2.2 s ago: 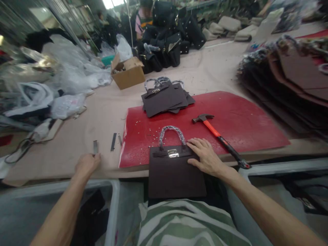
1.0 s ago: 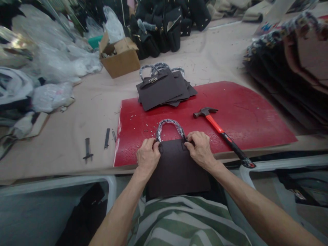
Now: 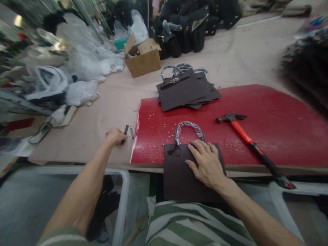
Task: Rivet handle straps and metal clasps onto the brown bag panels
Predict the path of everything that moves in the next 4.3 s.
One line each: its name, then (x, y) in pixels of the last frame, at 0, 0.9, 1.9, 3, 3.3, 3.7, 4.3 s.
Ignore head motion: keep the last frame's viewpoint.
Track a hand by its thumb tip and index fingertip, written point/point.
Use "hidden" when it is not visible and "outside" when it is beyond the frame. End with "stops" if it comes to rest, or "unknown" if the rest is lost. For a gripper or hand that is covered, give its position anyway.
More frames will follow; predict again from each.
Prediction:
dark brown bag panel with handle and clasp: (193, 172) (195, 179) (194, 180) (194, 178) (199, 179) stops
claw hammer with orange and black handle: (249, 141) (249, 141) (249, 141) (249, 141) (249, 141) (250, 143) (298, 173)
flat dark metal punch: (125, 133) (174, 152) (178, 156) (186, 160) (186, 157) (190, 156) (192, 155)
left hand: (129, 137)/(125, 139) (180, 156)/(180, 152) (184, 159)/(184, 155) (189, 161)/(192, 158) (189, 159)/(192, 157) (191, 160)/(195, 157) (191, 159)/(195, 157)
right hand: (189, 159)/(189, 147) (192, 171)/(194, 150) (192, 170)/(193, 149) (193, 169)/(194, 149) (212, 159)/(211, 144) (259, 155)/(264, 155) (286, 182)/(296, 191)

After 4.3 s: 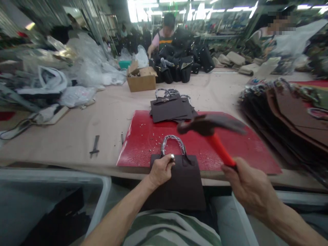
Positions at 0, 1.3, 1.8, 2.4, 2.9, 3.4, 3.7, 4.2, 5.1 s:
claw hammer with orange and black handle: (230, 163) (213, 155) (213, 155) (213, 155) (213, 155) (218, 158) (228, 154) (226, 173) (217, 154)
flat dark metal punch: (172, 158) (169, 159) (165, 160) (169, 162) (173, 162) (176, 158) (176, 158) (177, 158) (154, 145)
left hand: (171, 162)/(174, 160) (171, 162)/(173, 160) (170, 162)/(171, 159) (173, 162)/(175, 160) (174, 162)/(177, 160) (176, 162)/(179, 160) (176, 162)/(179, 160) (175, 162)/(179, 160) (156, 146)/(157, 145)
right hand: (222, 166)/(228, 175) (204, 158)/(204, 150) (176, 172)/(177, 155) (176, 172)/(178, 155) (180, 168)/(181, 154) (211, 157)/(214, 159) (224, 150)/(221, 160) (227, 170)/(233, 182) (176, 169)/(176, 155)

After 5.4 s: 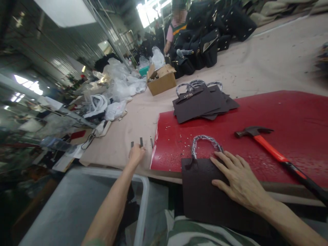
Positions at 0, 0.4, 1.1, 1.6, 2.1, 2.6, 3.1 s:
dark brown bag panel with handle and clasp: (220, 191) (215, 193) (215, 195) (213, 194) (217, 194) stops
claw hammer with orange and black handle: (283, 161) (283, 161) (283, 161) (283, 161) (283, 161) (306, 175) outside
thin round metal punch: (152, 143) (151, 142) (185, 154) (203, 162) (211, 166) stops
left hand: (145, 147)/(145, 148) (152, 144)/(147, 149) (181, 151)/(178, 149) (202, 162)/(203, 163) (209, 168)/(212, 168) stops
right hand: (215, 176)/(212, 160) (215, 180)/(211, 160) (212, 182)/(211, 161) (212, 182)/(212, 161) (242, 167)/(239, 154) (285, 156)/(284, 165) (313, 187)/(319, 203)

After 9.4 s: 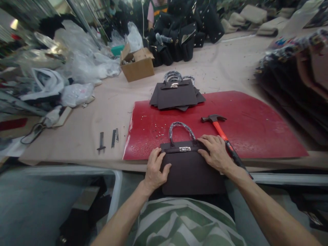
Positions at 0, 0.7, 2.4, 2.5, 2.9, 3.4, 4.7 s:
two-pronged metal punch: (101, 142) (101, 142) hidden (99, 136) (128, 142) (134, 139) (157, 152)
right hand: (200, 149)/(197, 140) (172, 156)/(173, 143) (171, 161)/(174, 144) stops

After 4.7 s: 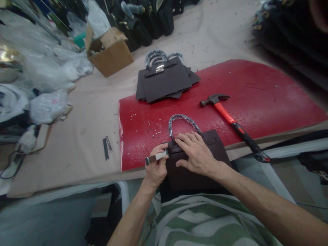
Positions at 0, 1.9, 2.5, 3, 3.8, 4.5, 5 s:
dark brown bag panel with handle and clasp: (197, 162) (196, 187) (204, 176) (202, 164) (196, 162) (202, 165) (213, 165)
claw hammer with orange and black handle: (233, 122) (232, 160) (236, 121) stops
two-pronged metal punch: (157, 157) (164, 153) (166, 159) (179, 144) (194, 144) (200, 141) (203, 139)
left hand: (165, 154)/(165, 152) (168, 153)/(171, 148) (169, 156)/(171, 153) (189, 145)/(188, 143) (200, 147)/(200, 144) (205, 145)/(206, 142) (206, 143)/(208, 140)
right hand: (177, 163)/(175, 141) (248, 179)/(257, 181) (219, 143)/(214, 125) (206, 155)/(204, 134) (207, 155)/(205, 136) (208, 155)/(206, 137) (228, 156)/(226, 148)

